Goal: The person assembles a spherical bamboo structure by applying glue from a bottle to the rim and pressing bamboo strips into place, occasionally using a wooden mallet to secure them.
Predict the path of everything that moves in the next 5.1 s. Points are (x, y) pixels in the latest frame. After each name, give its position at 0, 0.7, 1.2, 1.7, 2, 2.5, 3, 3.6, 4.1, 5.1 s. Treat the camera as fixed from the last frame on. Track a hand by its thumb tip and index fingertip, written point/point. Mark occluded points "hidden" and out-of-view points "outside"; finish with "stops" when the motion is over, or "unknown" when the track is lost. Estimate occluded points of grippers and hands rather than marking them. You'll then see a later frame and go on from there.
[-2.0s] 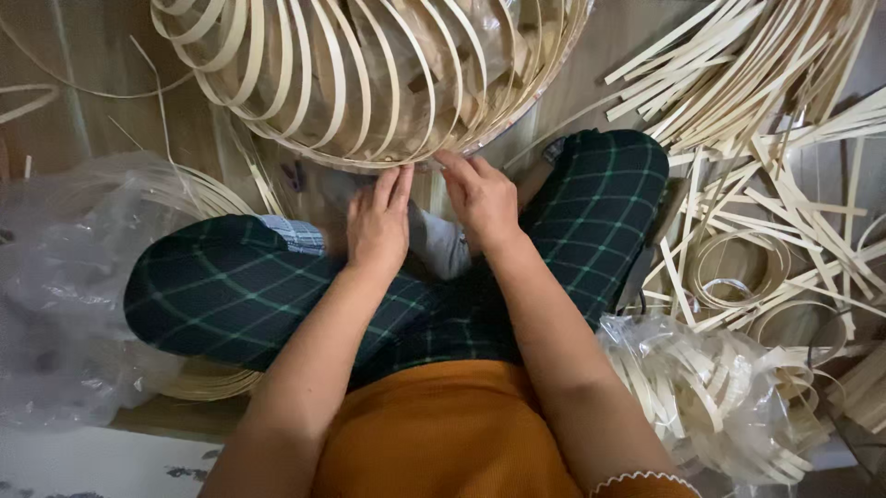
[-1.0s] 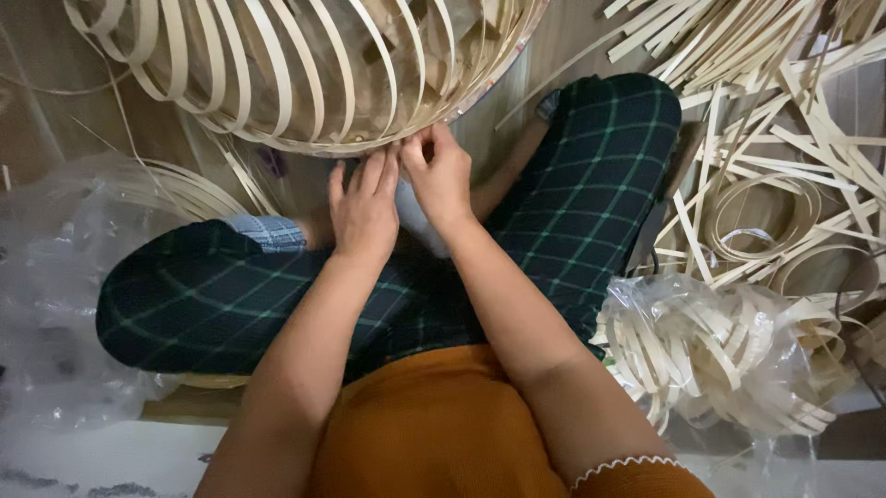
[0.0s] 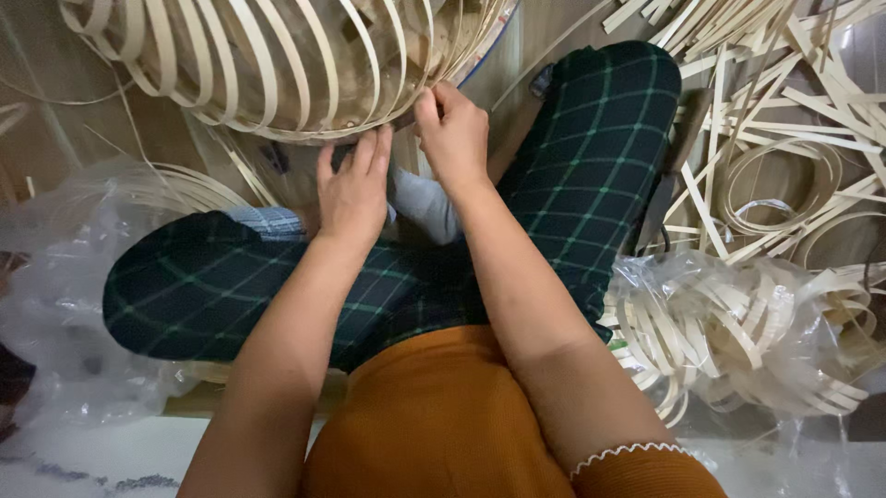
spherical bamboo strip frame on round mold: (284, 47) (294, 39) (291, 23) outside outside outside outside outside outside outside
left hand: (375, 171)/(384, 127) (380, 175)/(397, 129) (316, 163)/(310, 148) (377, 177)/(387, 160) (429, 140)/(436, 85) (441, 125)/(457, 59) (425, 134)/(445, 75) (399, 156)/(387, 97) (399, 160)/(386, 101) (343, 163)/(315, 118)
right hand: (426, 93)/(423, 111) (420, 102)/(418, 117) (454, 100)/(466, 80) (471, 32)/outside (490, 27)/outside (487, 4)/outside (483, 15)/outside (427, 71)/(486, 26) (428, 74)/(489, 32) (371, 98)/(397, 100)

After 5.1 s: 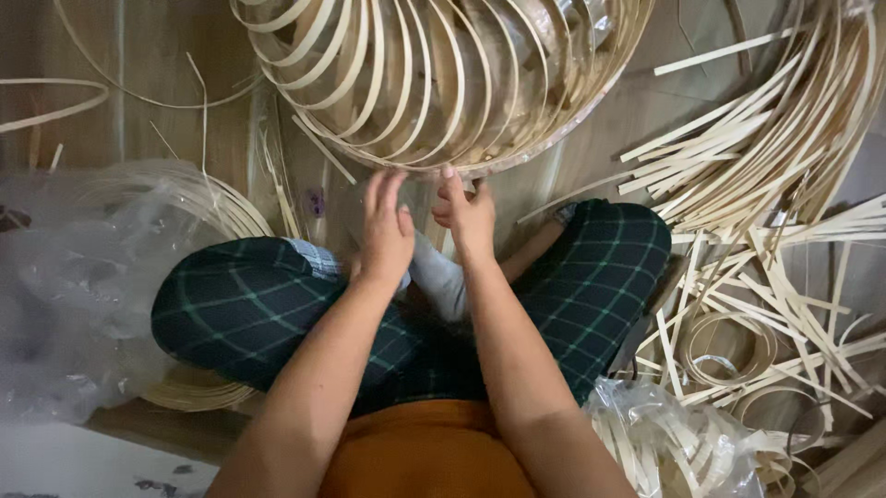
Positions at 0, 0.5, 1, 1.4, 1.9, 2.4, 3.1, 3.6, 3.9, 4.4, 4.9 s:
spherical bamboo strip frame on round mold: (436, 58) (453, 68) (464, 61) (466, 46) (467, 35) (429, 33) (429, 24) (420, 18) (398, 30) (405, 38) (464, 94)
left hand: (402, 212)/(400, 170) (409, 215)/(417, 172) (400, 214)/(393, 164) (398, 207)/(391, 159) (393, 200)/(387, 155) (373, 172)/(348, 151) (367, 141)/(357, 127) (353, 132)/(352, 122) (345, 130)/(344, 113) (364, 134)/(355, 119) (433, 181)/(426, 165)
right hand: (448, 172)/(459, 179) (450, 172)/(457, 175) (420, 197)/(416, 168) (426, 198)/(415, 164) (421, 188)/(409, 159) (413, 184)/(397, 163) (399, 189)/(371, 162) (373, 193)/(347, 153) (369, 196)/(340, 157) (387, 186)/(363, 165) (657, 239)/(668, 227)

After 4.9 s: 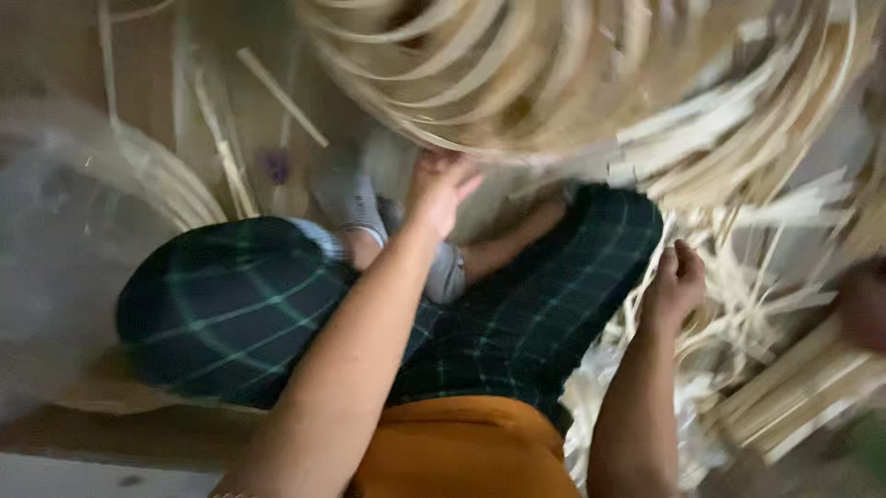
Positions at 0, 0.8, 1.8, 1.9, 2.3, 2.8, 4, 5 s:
spherical bamboo strip frame on round mold: (519, 62) (548, 82) (560, 119) (560, 121) (549, 123) (540, 117) (564, 94) (577, 86)
wooden-handled knife: hidden (743, 331) (620, 250) (618, 249) (651, 201) (628, 156) (573, 174) (465, 178)
left hand: (466, 157)/(453, 134) (474, 182)/(498, 141) (456, 173)/(469, 130) (455, 174)/(470, 130) (453, 177)/(459, 131) (447, 183)/(457, 133) (586, 195)/(621, 157) (548, 147)/(561, 134)
right hand: (668, 249)/(679, 239) (729, 307)/(743, 309) (569, 220)/(593, 208) (566, 215)/(587, 208) (582, 191)/(593, 175) (557, 147)/(566, 141) (529, 154)/(537, 146) (540, 146)/(541, 138)

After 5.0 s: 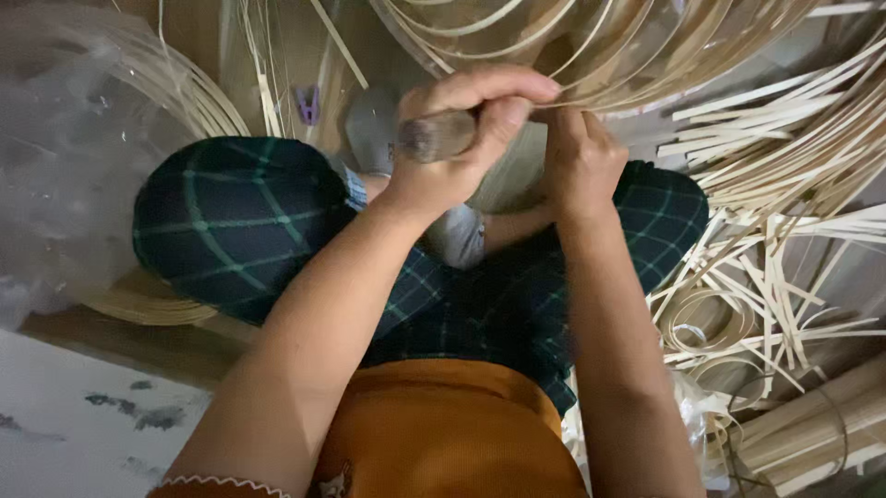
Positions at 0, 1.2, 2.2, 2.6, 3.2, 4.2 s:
spherical bamboo strip frame on round mold: (588, 39) (576, 44) (587, 40) (604, 50) (558, 47) (562, 43)
wooden-handled knife: (443, 134) (467, 145) (452, 133) (496, 156) (590, 113) (615, 153)
left hand: (533, 101)/(551, 87) (563, 121)/(577, 115) (560, 105)/(572, 101) (615, 144)/(632, 116) (477, 126)/(493, 91) (468, 129)/(503, 100)
right hand: (559, 114)/(560, 104) (536, 119)/(536, 115) (554, 113)/(555, 114) (559, 155)/(568, 128) (544, 112)/(564, 96) (577, 151)/(587, 140)

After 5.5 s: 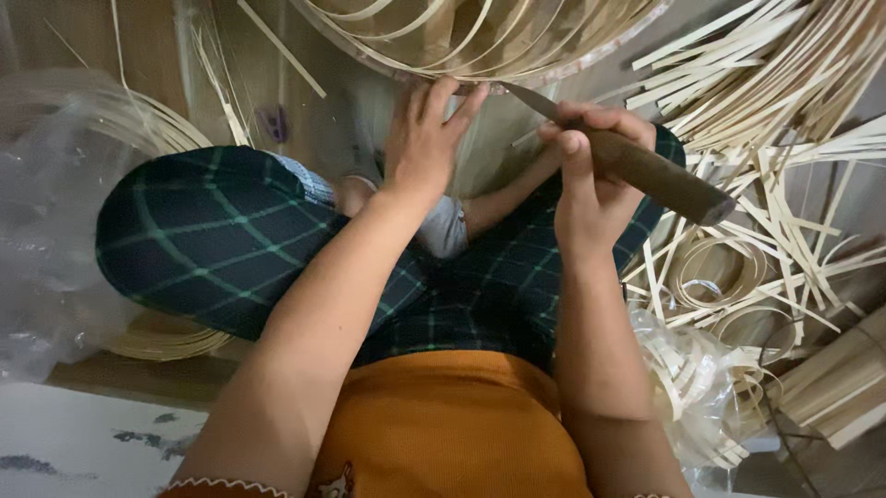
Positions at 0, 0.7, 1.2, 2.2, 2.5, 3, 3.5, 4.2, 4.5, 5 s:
spherical bamboo strip frame on round mold: (478, 30) (472, 43) (453, 20) outside outside outside outside outside outside outside
wooden-handled knife: (620, 156) (568, 194) (807, 205) (653, 263) stops
left hand: (448, 125)/(483, 86) (449, 128)/(486, 83) (452, 127)/(497, 91) (480, 131)/(532, 97) (481, 131)/(530, 96) (482, 130)/(537, 93) (509, 130)/(571, 85) (521, 130)/(575, 82) (516, 123)/(579, 82) (514, 128)/(575, 86)
right hand: (566, 138)/(594, 126) (526, 187)/(552, 167) (746, 156)/(766, 152) (645, 119)/(655, 113) (602, 67)/(600, 78) (610, 80)/(601, 95) (635, 58)/(624, 60) (630, 57)/(619, 61) (626, 61)/(622, 68) (647, 52)/(639, 49)

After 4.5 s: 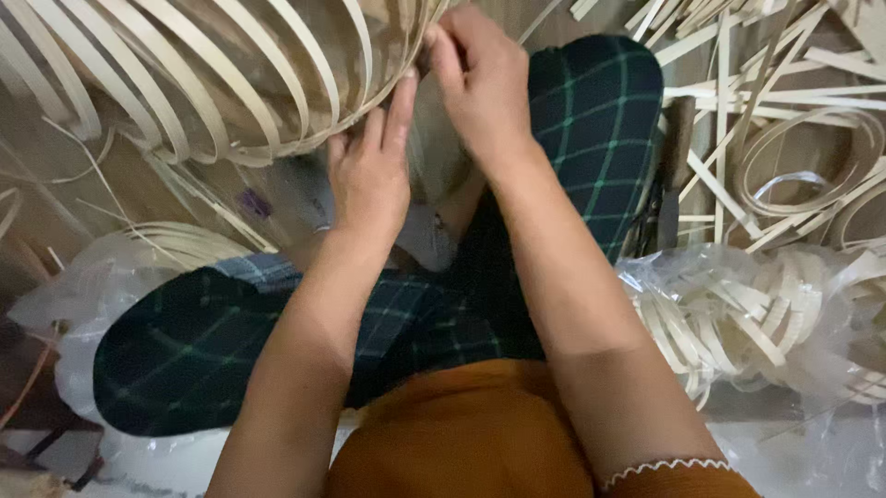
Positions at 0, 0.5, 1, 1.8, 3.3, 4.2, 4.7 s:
spherical bamboo strip frame on round mold: (208, 62) (212, 61) (207, 30) (241, 34) outside outside outside
left hand: (388, 139)/(404, 76) (389, 144)/(407, 80) (388, 153)/(384, 86) (372, 180)/(348, 124) (314, 154)/(278, 140) (288, 133)/(284, 118) (288, 128)/(278, 119)
right hand: (432, 29)/(439, 34) (447, 6)/(446, 2) (437, 39)/(445, 56) (443, 64)/(445, 78) (310, 151)/(297, 135) (301, 185)/(263, 161) (322, 183)/(288, 150)

